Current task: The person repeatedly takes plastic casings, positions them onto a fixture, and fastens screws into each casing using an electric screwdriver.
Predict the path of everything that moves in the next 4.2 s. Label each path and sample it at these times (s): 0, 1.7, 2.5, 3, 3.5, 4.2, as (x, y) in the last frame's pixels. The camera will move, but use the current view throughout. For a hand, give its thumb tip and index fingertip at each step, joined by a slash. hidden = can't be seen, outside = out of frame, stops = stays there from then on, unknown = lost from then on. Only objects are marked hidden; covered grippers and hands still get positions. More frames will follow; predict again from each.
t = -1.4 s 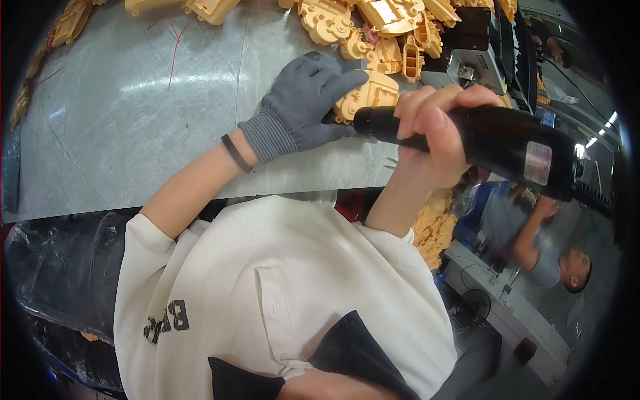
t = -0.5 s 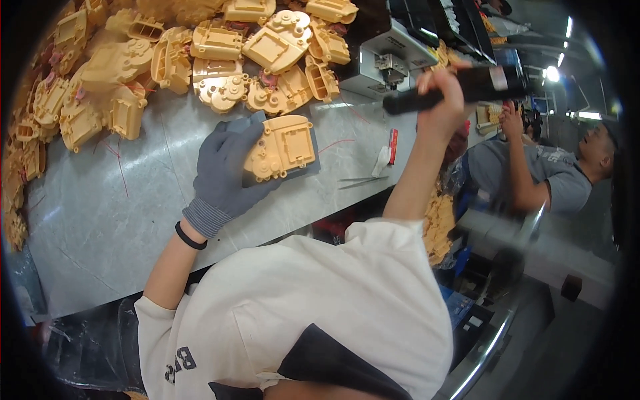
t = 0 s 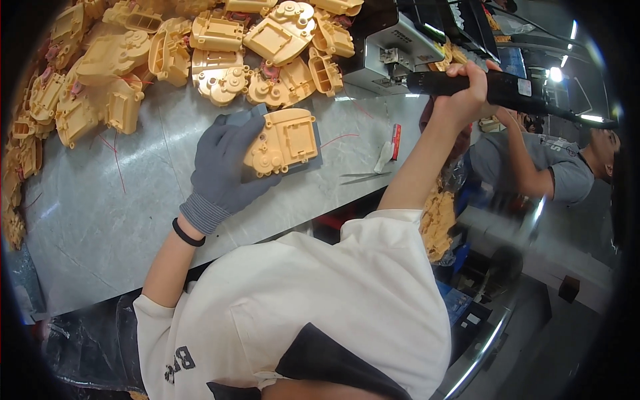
black electric screwdriver: (475, 88) (450, 171) (440, 170) (435, 168) (435, 175) (407, 113)
left hand: (273, 174)/(262, 118) (298, 167)/(292, 138) (280, 167)/(281, 145) (282, 168)/(282, 148) (288, 174)/(279, 164) (273, 175)/(257, 113)
right hand: (471, 65)/(489, 62) (467, 192)/(503, 149) (481, 188)/(515, 140) (484, 187)/(512, 135) (457, 196)/(494, 129) (367, 100)/(414, 47)

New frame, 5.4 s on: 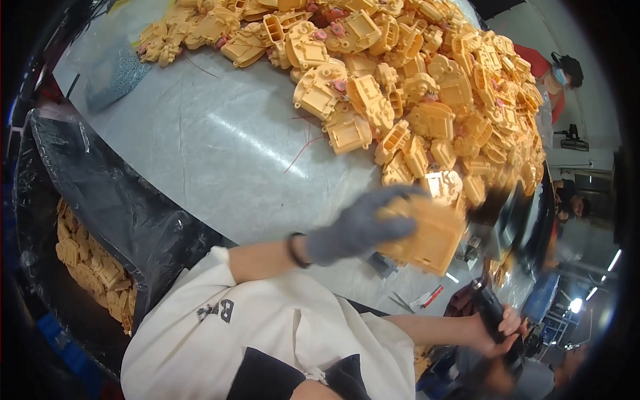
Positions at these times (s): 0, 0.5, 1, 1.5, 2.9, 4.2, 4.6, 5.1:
black electric screwdriver: (495, 318) (481, 324) (458, 303) (459, 306) (497, 282) (465, 292) (463, 292) (512, 267)
yellow plastic casing: (320, 88) (318, 87) (394, 233) (412, 246) (384, 235) (390, 239) stops
left hand: (413, 232)/(416, 199) (327, 118)/(311, 74) (367, 243)/(416, 216) (390, 255)/(429, 236) (356, 245)/(389, 220) (365, 252)/(393, 219) (366, 254)/(396, 220) (361, 254)/(391, 221)
right hand: (513, 340)/(524, 328) (495, 323)/(508, 312) (460, 288)/(476, 288) (463, 292)/(477, 291) (494, 267)/(512, 265) (447, 276)/(475, 271) (426, 274)/(458, 261) (509, 253)/(520, 252)

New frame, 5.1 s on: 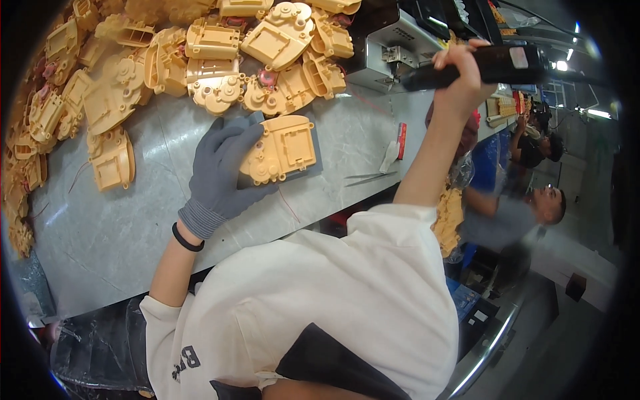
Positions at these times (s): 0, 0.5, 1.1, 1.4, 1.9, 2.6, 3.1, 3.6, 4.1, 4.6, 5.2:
black electric screwdriver: (475, 68) (371, 204) (337, 202) (327, 218) (501, 85) (382, 144) (343, 82) (384, 118) (444, 159) (444, 165) (431, 169)
yellow plastic casing: (279, 149) (278, 145) (281, 146) (283, 145) (282, 148) (280, 150) (278, 151) (280, 151) (264, 148) hidden hidden
left hand: (269, 185)/(260, 128) (274, 181)/(261, 121) (279, 181)/(265, 123) (275, 178)/(268, 122) (276, 180)/(266, 124) (278, 179)/(257, 115) (283, 184)/(260, 122) (284, 178)/(257, 116) (250, 140)/(240, 114) unknown
right hand: (456, 50)/(471, 42) (331, 217)/(385, 170) (301, 211)/(340, 171) (275, 217)/(295, 189) (487, 58)/(507, 54) (329, 150)/(384, 88) (280, 106)/(317, 58) (314, 141)/(352, 83) (445, 152)/(457, 125) (446, 156)/(458, 128) (421, 150)/(437, 129)

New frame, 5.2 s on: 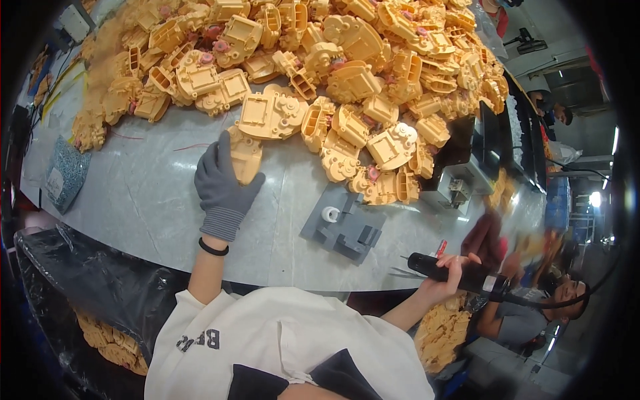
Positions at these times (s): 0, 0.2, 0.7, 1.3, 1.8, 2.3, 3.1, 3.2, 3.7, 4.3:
black electric screwdriver: (458, 275) (455, 273) (452, 273) (450, 278) (448, 277) (508, 210) (452, 261) stops
yellow plastic casing: (243, 155) (217, 158) (300, 195) (308, 216) (369, 224) (347, 227) (363, 224) stops
left hand: (254, 172)/(223, 131) (231, 174)/(198, 137) (264, 163)/(315, 160) (305, 236)/(311, 188) (363, 225)/(380, 202) (331, 247)/(350, 208) (342, 246)/(358, 206) stops
right hand: (456, 259)/(471, 247) (453, 257)/(466, 248) (451, 260)/(462, 252) (447, 264)/(462, 257) (447, 264)/(462, 257) (511, 197)/(521, 194) (438, 260)/(469, 238) (437, 259)/(467, 235) stops

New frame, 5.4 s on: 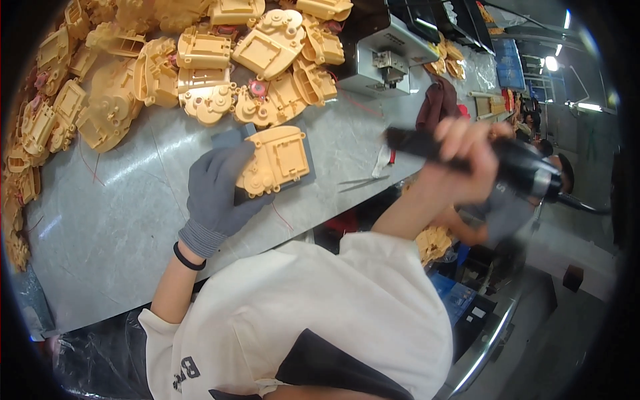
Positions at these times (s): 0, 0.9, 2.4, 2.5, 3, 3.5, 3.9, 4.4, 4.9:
black electric screwdriver: (472, 160) (358, 230) (405, 184) (390, 161) (346, 113) (404, 142) (406, 147) (397, 127) (404, 134)
yellow plastic casing: (273, 160) (272, 160) (271, 160) (271, 161) (270, 163) (270, 165) (254, 170) outside hidden
left hand: (266, 192)/(250, 145) (267, 198)/(254, 142) (267, 193)/(247, 137) (267, 193)/(245, 138) (268, 196)/(245, 137) (266, 197)/(243, 142) (230, 176)/(208, 126) unknown
right hand: (477, 152)/(504, 120) (302, 234)/(339, 198) (359, 179)/(414, 121) (340, 151)/(391, 86) (270, 125)/(313, 71) (355, 149)/(391, 97) (388, 130)/(411, 118) (369, 110)/(392, 99) (367, 117)/(403, 106)

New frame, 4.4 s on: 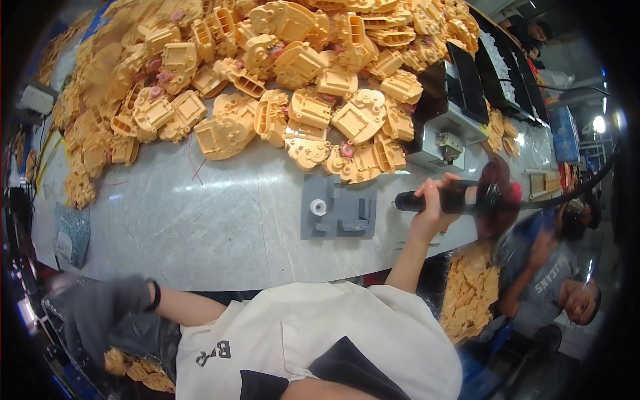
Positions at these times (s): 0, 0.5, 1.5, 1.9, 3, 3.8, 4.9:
black electric screwdriver: (448, 198) (453, 205) (453, 209) (455, 202) (504, 158) (503, 154) (481, 211)
yellow plastic casing: (224, 136) (229, 133) (367, 205) (355, 203) (354, 216) (350, 225) (350, 215)
left hand: (87, 296)/(81, 298) (238, 156)/(207, 123) (357, 218)/(362, 178) (348, 204)/(350, 187) (345, 237)/(362, 180) (343, 257)/(344, 197) (344, 235)/(343, 189)
right hand: (429, 182)/(447, 175) (427, 188)/(456, 182) (432, 190)/(457, 182) (430, 183)/(455, 176) (493, 139)/(512, 136) (491, 132)/(512, 128) (469, 192)/(495, 170)

